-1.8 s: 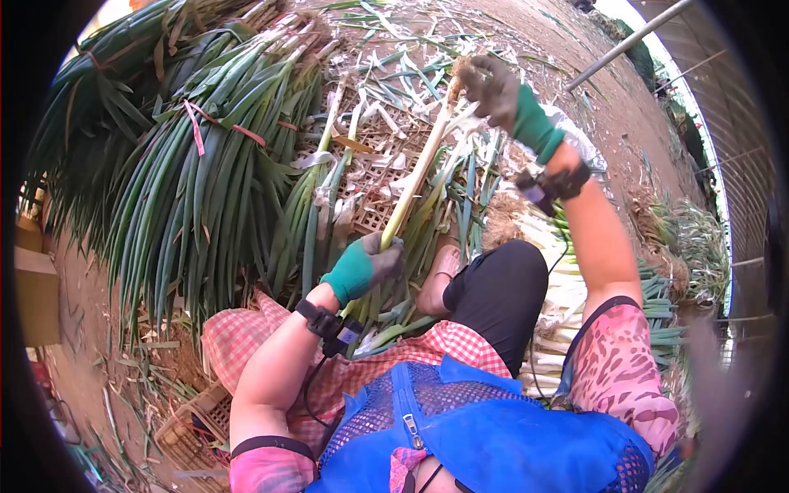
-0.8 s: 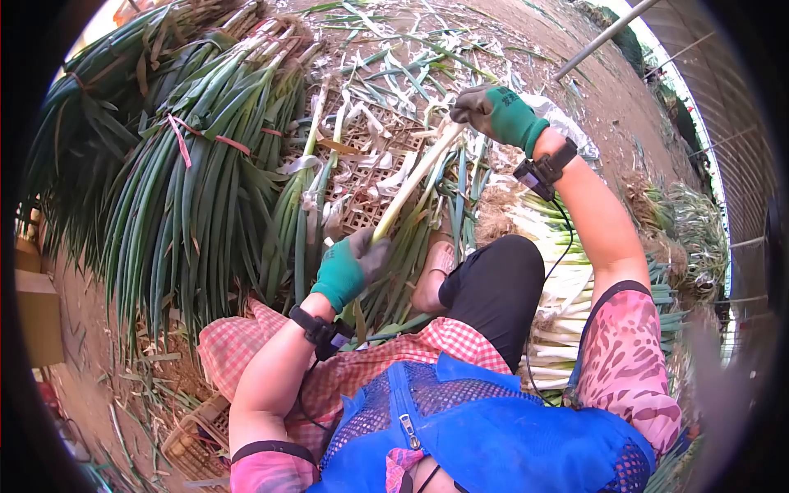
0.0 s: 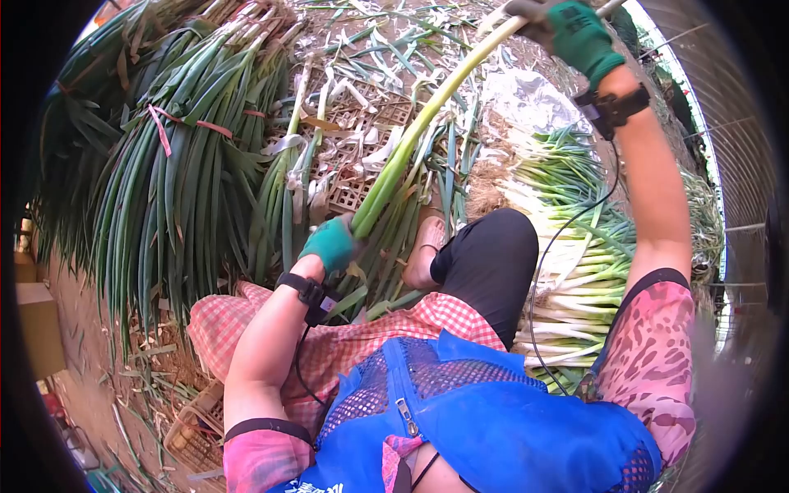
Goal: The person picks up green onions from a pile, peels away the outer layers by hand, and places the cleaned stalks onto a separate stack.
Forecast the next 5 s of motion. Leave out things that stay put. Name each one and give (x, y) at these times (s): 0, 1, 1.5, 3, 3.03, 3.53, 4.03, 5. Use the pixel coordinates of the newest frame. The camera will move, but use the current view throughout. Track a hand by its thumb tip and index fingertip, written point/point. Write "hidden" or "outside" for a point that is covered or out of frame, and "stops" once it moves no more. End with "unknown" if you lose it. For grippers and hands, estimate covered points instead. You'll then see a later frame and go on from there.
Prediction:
long green onion: (401, 158) (569, 180) (591, 238) (587, 355) (587, 354) hidden hidden hidden
long green onion: hidden hidden hidden hidden hidden hidden (429, 223) (404, 183)
left hand: (362, 236)/(359, 227) (361, 250)/(353, 245) (374, 255)/(365, 245) (324, 246)/(321, 245) (323, 249)/(319, 247) (376, 315)/(363, 296) (394, 362)/(386, 354) (333, 236)/(327, 221)
right hand: (527, 28)/(520, 12) (564, 174)/(563, 182) (561, 272)/(579, 274) (560, 348)/(553, 353) (559, 349)/(554, 355) (563, 287)/(564, 291) (384, 339)/(382, 329) (392, 186)/(399, 186)

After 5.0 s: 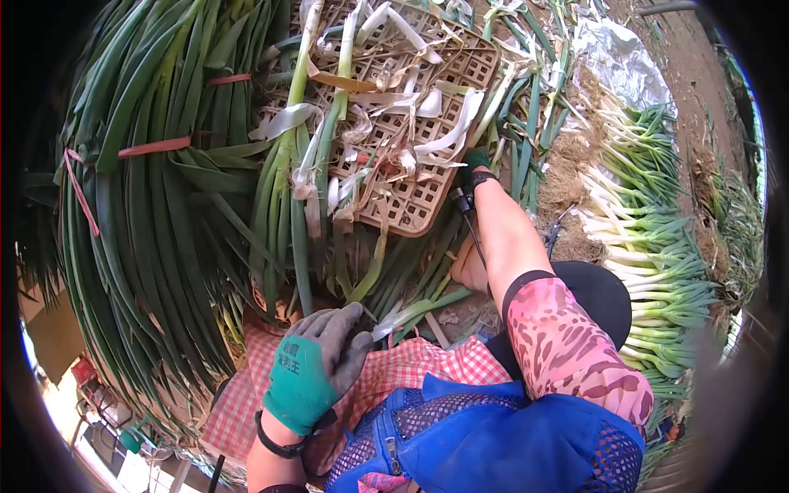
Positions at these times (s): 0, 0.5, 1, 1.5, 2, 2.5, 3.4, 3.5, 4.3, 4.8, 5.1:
long green onion: (466, 150) (495, 164) (303, 364) (360, 339) (323, 353) (551, 174) (637, 374) hidden hidden hidden hidden
thin green onion stalk: hidden hidden (262, 456) (262, 456) (262, 456) (262, 456) (262, 456) (262, 456) (262, 456) (262, 456) (258, 431)
left hand: (363, 338)/(353, 306) (380, 350)/(354, 304) (308, 379)/(319, 318) (366, 422)/(383, 367) (346, 325)/(348, 284) (380, 386)/(370, 337) (312, 368)/(310, 334) (219, 432)/(206, 400) (287, 440)/(270, 449) (259, 438)/(271, 445) (245, 424)/(245, 430)
right hand: (448, 145)/(457, 144) (500, 131)/(493, 139) (388, 374)/(375, 326) unknown

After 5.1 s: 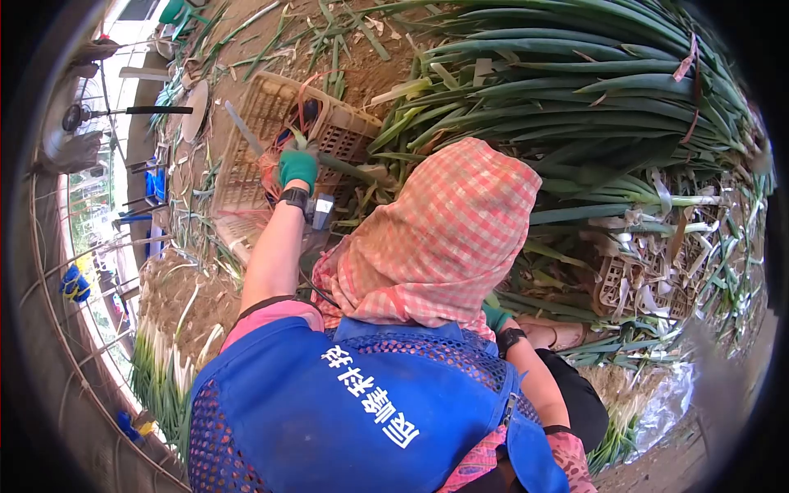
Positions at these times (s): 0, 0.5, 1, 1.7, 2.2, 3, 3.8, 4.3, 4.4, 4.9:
thin green onion stalk: (338, 165) (319, 115) (376, 125) (376, 125) (376, 125) (376, 125) (376, 125) (376, 125) hidden hidden
tied bundle of green onions: (616, 92) (616, 92) (616, 92) (616, 92) (616, 92) (616, 92) (616, 92) (641, 60) (640, 62) (633, 72)
left hand: (318, 140)/(300, 139) (324, 147)/(315, 134) (295, 182)/(263, 180) (282, 205)/(269, 209) (288, 221)/(287, 207) (287, 222)/(287, 214) (291, 220)/(294, 205) (380, 95)/(383, 60) (499, 75)/outside (529, 56)/(549, 37)
right hand: (466, 306)/(458, 297) (466, 307)/(459, 294) (467, 304)/(461, 286) (482, 310)/(478, 291) (511, 273)/(505, 258) (495, 266)/(489, 256) (564, 218)/(563, 213) (696, 109)/(706, 120) (687, 114)/(697, 121) (681, 132)/(679, 136)

